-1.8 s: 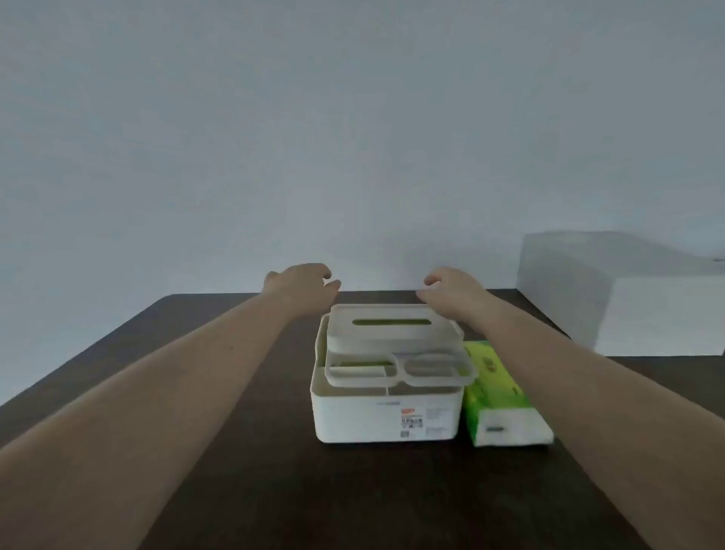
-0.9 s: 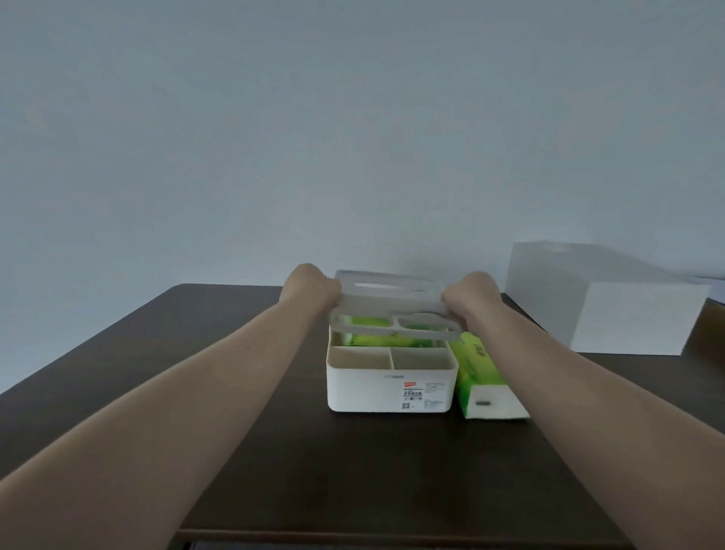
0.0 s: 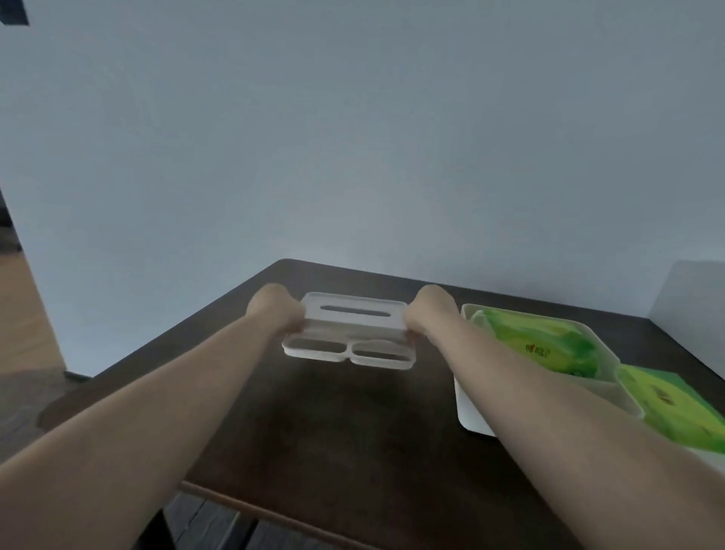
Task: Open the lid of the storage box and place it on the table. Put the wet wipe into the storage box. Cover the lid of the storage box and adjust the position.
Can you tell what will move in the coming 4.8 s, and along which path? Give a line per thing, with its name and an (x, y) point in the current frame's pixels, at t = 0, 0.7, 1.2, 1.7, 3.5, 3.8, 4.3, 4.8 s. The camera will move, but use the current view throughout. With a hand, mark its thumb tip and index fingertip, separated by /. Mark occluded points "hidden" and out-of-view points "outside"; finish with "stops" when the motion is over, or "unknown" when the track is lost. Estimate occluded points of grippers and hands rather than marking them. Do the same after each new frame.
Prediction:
white slotted storage box lid: (352, 330) (359, 355) (462, 369) (462, 369) (462, 369) (462, 369) (356, 356) (340, 353)
green soft wipe pack: (538, 342) (538, 342) (538, 342) (559, 348) (445, 319) stops
green wipe pack with white ends: (674, 411) (674, 411) (674, 411) (687, 435) (553, 342) (545, 343) stops
left hand: (287, 314)/(292, 323) (297, 326)/(304, 324) (461, 293)/(442, 316) (490, 332)/(487, 336) (409, 307)/(414, 303) (370, 289)/(372, 294) (315, 320)/(304, 326) (303, 326)/(300, 333)
right hand: (415, 324)/(416, 326) (419, 339)/(417, 347) (610, 312)/(599, 315) (625, 397)/(652, 377) (533, 355)/(498, 316) (490, 287)/(487, 288) (409, 324)/(414, 335) (400, 342)/(403, 339)

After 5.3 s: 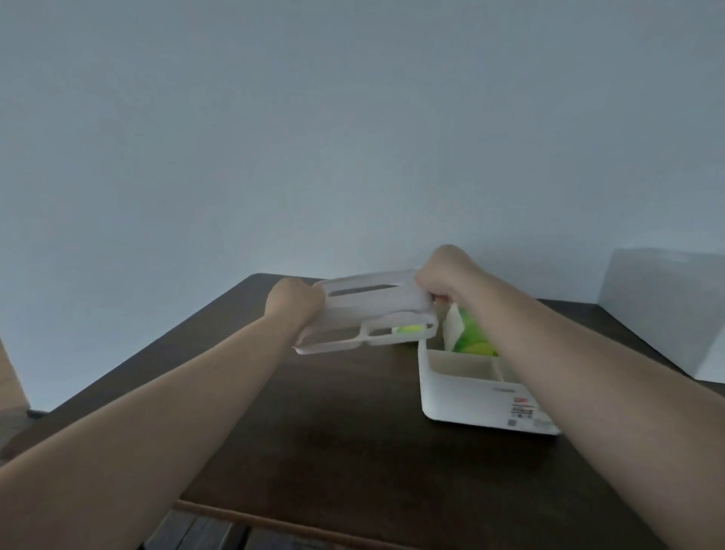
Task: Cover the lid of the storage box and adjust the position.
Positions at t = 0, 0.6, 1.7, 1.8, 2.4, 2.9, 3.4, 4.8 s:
white slotted storage box lid: (368, 310) (483, 331) (476, 340) (475, 341) (474, 338) (472, 340) (474, 338) (573, 292)
white compartment storage box: (489, 374) (489, 374) (489, 374) (489, 374) (496, 382) (495, 384) (505, 386) (592, 310)
green wipe pack with white ends: (470, 335) (470, 335) (470, 335) (470, 335) (502, 325) (502, 327) (518, 332) (598, 276)
left hand: (311, 291)/(305, 307) (419, 300)/(436, 304) (424, 332)/(432, 330) (427, 333)/(432, 328) (425, 316)/(417, 331) (420, 320)/(420, 332) (439, 361)/(436, 367) (583, 311)/(555, 307)
right hand: (435, 288)/(431, 289) (556, 315)/(559, 323) (548, 322)/(553, 336) (549, 323)/(553, 336) (548, 320)/(542, 336) (551, 329)/(543, 339) (562, 368)/(550, 382) (645, 305)/(633, 317)

